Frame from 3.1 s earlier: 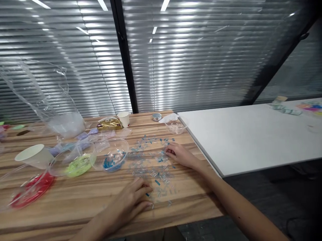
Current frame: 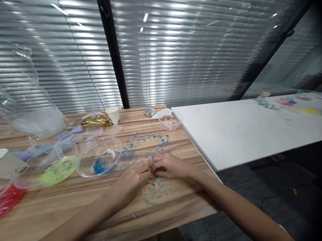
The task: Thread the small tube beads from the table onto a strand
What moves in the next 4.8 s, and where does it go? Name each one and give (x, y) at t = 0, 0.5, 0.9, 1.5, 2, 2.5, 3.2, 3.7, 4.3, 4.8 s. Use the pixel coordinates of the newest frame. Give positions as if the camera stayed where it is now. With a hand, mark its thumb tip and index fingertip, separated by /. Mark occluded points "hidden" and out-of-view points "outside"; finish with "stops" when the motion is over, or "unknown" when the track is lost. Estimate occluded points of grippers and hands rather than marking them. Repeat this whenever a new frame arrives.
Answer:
small blue tube bead: (153, 185) (155, 182) (146, 163) (149, 166) (147, 170) stops
left hand: (152, 177)/(153, 183) (152, 177)/(154, 183) (148, 163)/(148, 160) (147, 168)/(151, 167) (146, 169)/(147, 170) (146, 170)/(148, 172) (146, 171)/(147, 175) stops
right hand: (155, 174)/(153, 177) (156, 167)/(156, 170) (153, 159)/(151, 160) (152, 166)/(149, 165) (150, 168)/(149, 169) (149, 169)/(149, 170) (149, 171)/(149, 171) stops

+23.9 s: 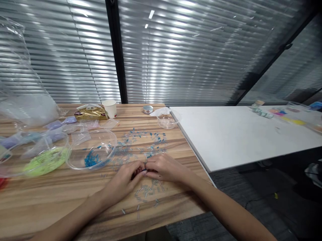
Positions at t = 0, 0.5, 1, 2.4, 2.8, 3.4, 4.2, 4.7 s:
left hand: (145, 171)/(143, 176) (145, 171)/(144, 176) (144, 169)/(143, 172) (147, 174)/(147, 177) (147, 174)/(147, 176) stops
right hand: (144, 175)/(148, 172) (143, 175)/(148, 172) (143, 173)/(148, 173) (143, 169)/(153, 174) stops

